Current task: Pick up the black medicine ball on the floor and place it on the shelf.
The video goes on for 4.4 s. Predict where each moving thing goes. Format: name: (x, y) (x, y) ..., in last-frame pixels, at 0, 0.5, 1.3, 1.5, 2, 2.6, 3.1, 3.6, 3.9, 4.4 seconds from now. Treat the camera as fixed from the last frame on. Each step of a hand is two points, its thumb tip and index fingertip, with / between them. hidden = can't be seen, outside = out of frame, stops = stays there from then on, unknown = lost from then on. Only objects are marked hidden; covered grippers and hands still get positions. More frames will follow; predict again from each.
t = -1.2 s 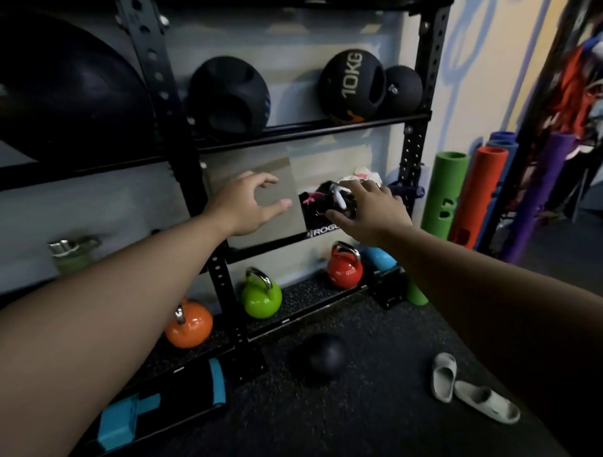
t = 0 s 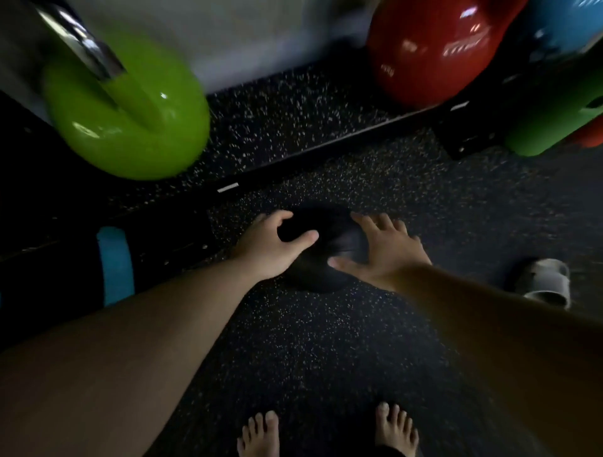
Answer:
left hand: (317, 231)/(295, 216) (298, 212)/(287, 226) (231, 186)/(209, 206) unknown
right hand: (329, 255)/(355, 208) (317, 228)/(341, 198) (340, 201)/(381, 97) unknown

